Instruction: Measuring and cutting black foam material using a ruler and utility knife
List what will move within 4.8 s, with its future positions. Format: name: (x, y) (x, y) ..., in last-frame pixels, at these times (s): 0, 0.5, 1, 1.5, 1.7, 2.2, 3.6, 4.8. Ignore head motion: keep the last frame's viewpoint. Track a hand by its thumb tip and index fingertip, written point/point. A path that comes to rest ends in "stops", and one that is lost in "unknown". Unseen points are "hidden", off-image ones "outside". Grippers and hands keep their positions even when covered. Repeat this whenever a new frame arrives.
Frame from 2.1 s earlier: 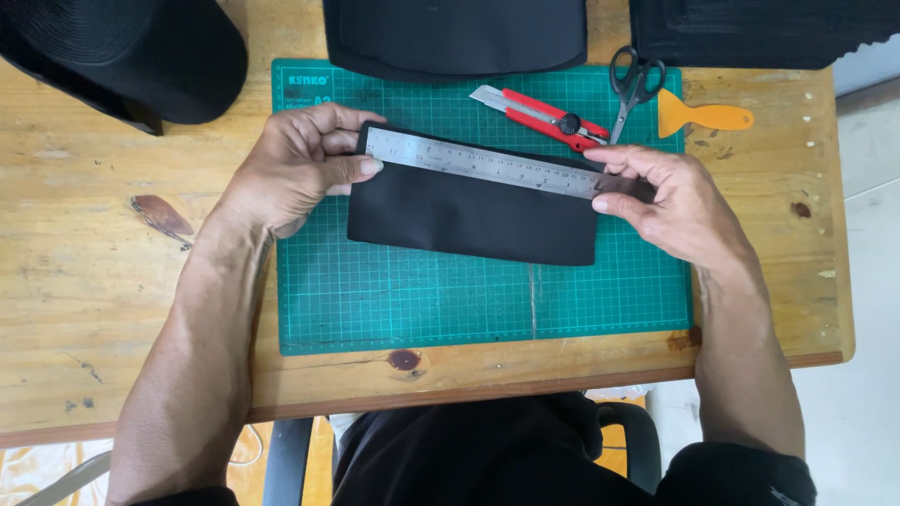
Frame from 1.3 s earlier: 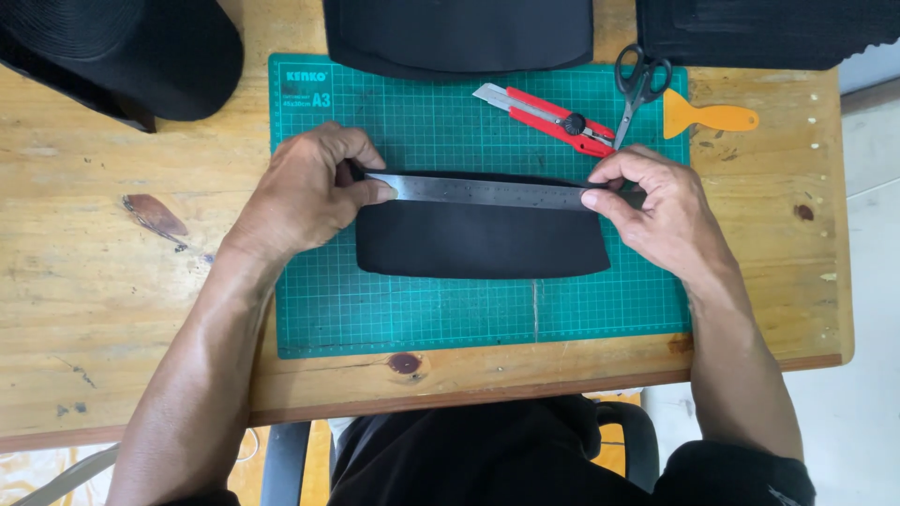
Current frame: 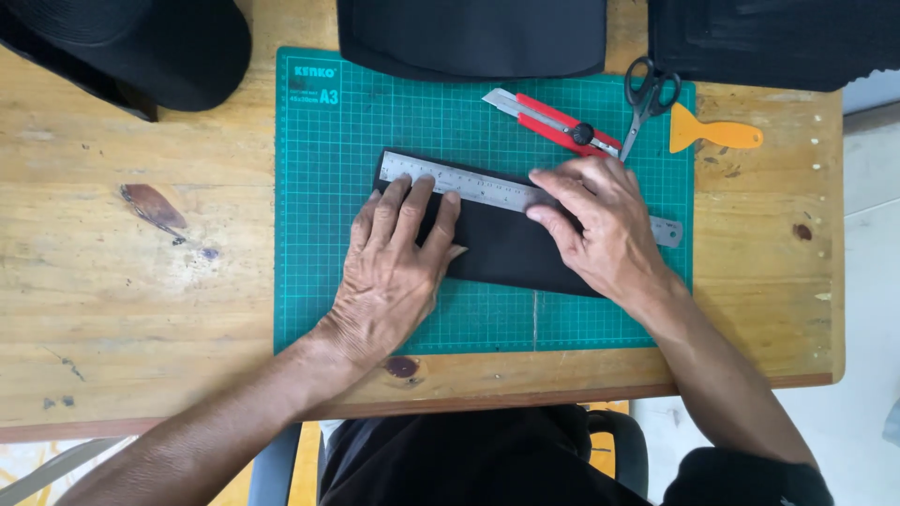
steel ruler: (530, 201) (528, 199) (530, 198) (533, 199) (541, 196) (541, 196) (541, 196) (549, 237)
left hand: (458, 244)/(451, 200) (458, 242)/(438, 183) (461, 237)/(436, 177) (462, 235)/(440, 176) (462, 232)/(445, 176) (470, 234)/(449, 177) (464, 242)/(444, 179) (470, 266)/(430, 180)
right hand: (528, 208)/(525, 173) (621, 234)/(620, 208) (628, 226)/(621, 206) (632, 223)/(623, 206) (633, 222)/(624, 205) (640, 219)/(637, 197) (634, 218)/(631, 194) (637, 259)/(618, 235)

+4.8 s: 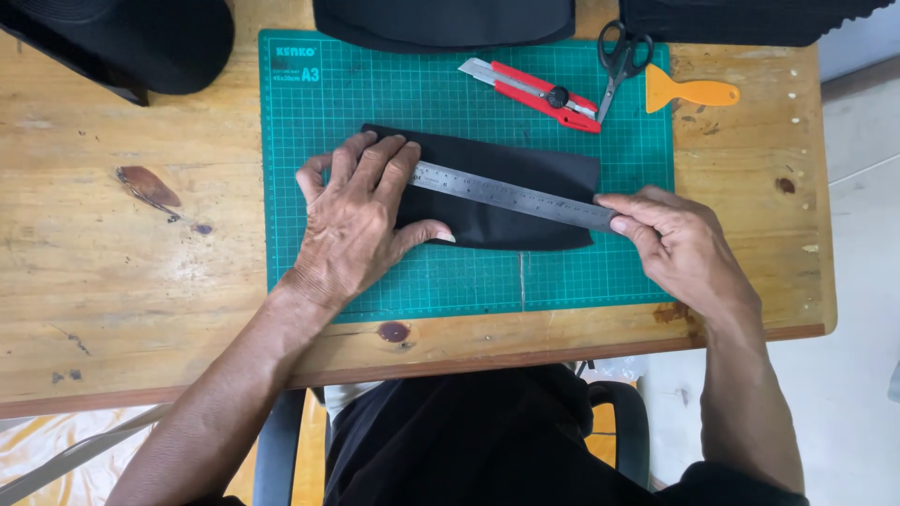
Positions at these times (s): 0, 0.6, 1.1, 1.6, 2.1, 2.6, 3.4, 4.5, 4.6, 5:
black rectangular foam piece: (478, 191) (478, 191) (483, 196) (475, 183) (417, 191) (426, 207) (436, 206) stops
steel ruler: (532, 202) (526, 217) (525, 222) (527, 267) (595, 201) (576, 182) (504, 163) (475, 190) (474, 188) (467, 175)
left hand: (454, 231)/(411, 149) (424, 219)/(402, 197) (407, 194)/(407, 168) (418, 204)/(391, 167) (444, 294)/(429, 268) (442, 267)/(407, 196) (489, 300)/(471, 225) (406, 251)/(364, 181) (405, 249)/(366, 180) (406, 243)/(359, 161)
right hand: (618, 219)/(599, 197) (621, 236)/(594, 229) (618, 250)/(594, 224) (592, 287)/(593, 255) (655, 267)/(669, 241) (639, 244)/(659, 216) (544, 230)/(574, 198) (538, 214)/(540, 185) (539, 211)/(542, 182) (541, 199)/(537, 168)

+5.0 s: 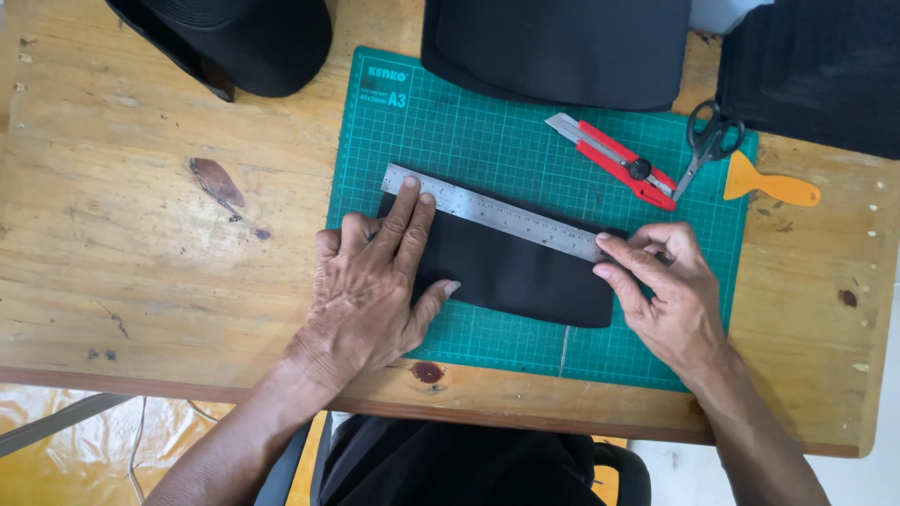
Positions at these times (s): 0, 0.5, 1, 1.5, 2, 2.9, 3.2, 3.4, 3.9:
right hand: (598, 265)/(602, 235) (605, 257)/(613, 233) (613, 254)/(628, 241) (627, 254)/(632, 234) (634, 251)/(635, 237) (635, 249)/(638, 235) (633, 251)/(637, 235) (630, 254)/(635, 236) (633, 251)/(627, 240)

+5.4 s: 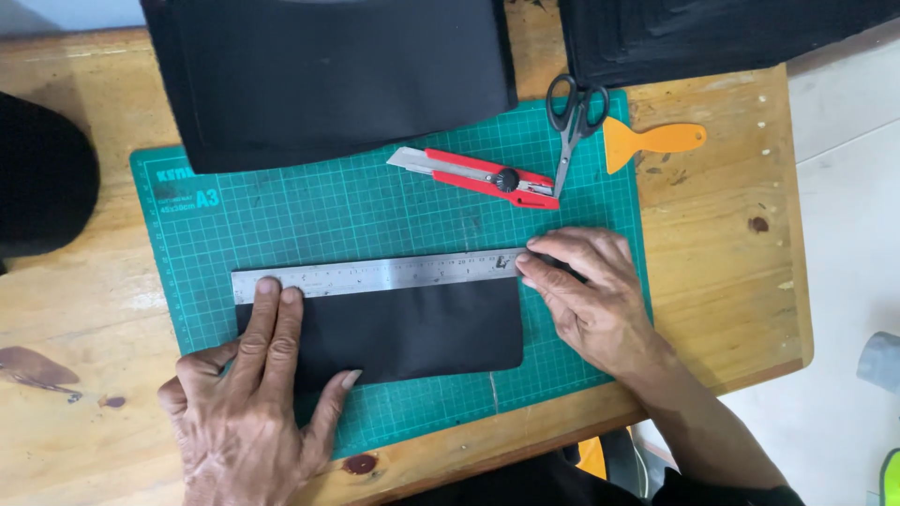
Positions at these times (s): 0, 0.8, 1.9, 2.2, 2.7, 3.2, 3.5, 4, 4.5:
black rectangular foam piece: (384, 322) (384, 322) (374, 325) (375, 334) (427, 296) (401, 399) (431, 384) (420, 340) (401, 307)
steel ruler: (422, 270) (412, 270) (560, 207) (559, 220) (589, 228) (549, 269) (518, 250) (516, 261) (516, 261)
left hand: (359, 369)/(290, 289) (509, 423)/(511, 352) (473, 377)/(483, 340) (475, 381)/(475, 357) (381, 288)/(387, 295) (507, 438)/(505, 432) (535, 464)/(499, 393) (289, 376)/(270, 339) (236, 358)/(218, 310)
right hand: (523, 274)/(517, 261) (521, 277)/(515, 271) (606, 340)/(601, 296) (612, 356)/(607, 316) (615, 344)/(634, 309) (610, 358)/(625, 319) (602, 309)/(604, 274) (542, 366)/(557, 294) (537, 299)/(543, 262)

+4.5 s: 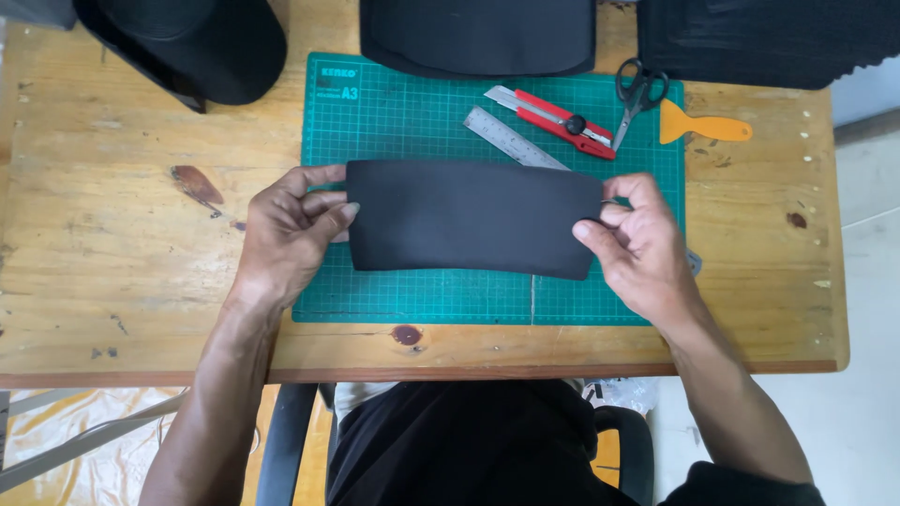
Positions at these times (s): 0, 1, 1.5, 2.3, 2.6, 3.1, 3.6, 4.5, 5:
black rectangular foam piece: (474, 216) (433, 226) (386, 221) stops
steel ruler: (579, 188) (583, 193) (578, 191) (485, 211) (483, 207) (485, 202) stops
left hand: (347, 209)/(343, 173) (526, 268)/(525, 191) (505, 248)/(476, 178) (496, 240)/(481, 169) (494, 246)/(482, 164) (495, 246)/(479, 165) (499, 243)/(485, 158) stops
right hand: (591, 228)/(601, 196) (644, 269)/(645, 244) (635, 272)/(640, 253) (504, 303)/(520, 258) (486, 326)/(516, 265) (488, 323)/(518, 269) stops

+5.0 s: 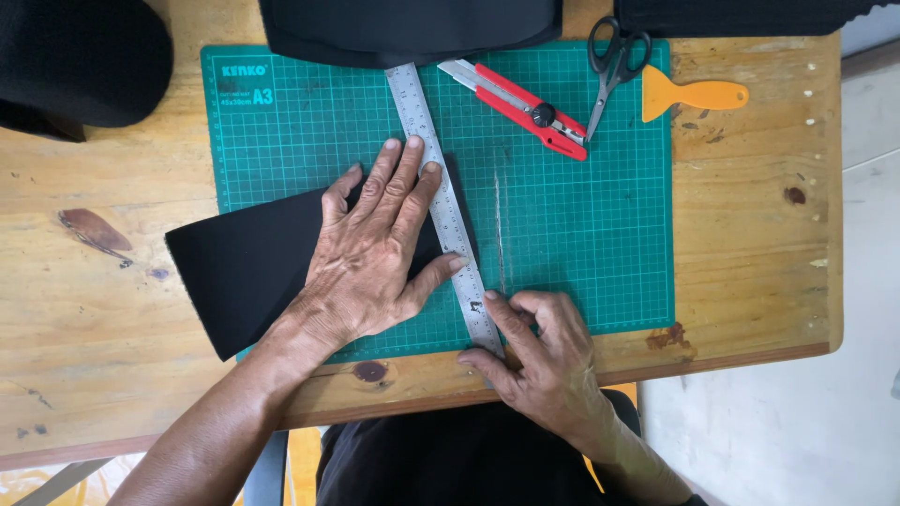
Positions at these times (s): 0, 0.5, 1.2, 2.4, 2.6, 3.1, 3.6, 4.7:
right hand: (456, 357)/(489, 295) (455, 358)/(488, 296) (454, 367)/(485, 302) (454, 367)/(486, 303) (454, 367)/(486, 303) (448, 389)/(483, 303) (454, 375)/(485, 303) (454, 371)/(484, 302)

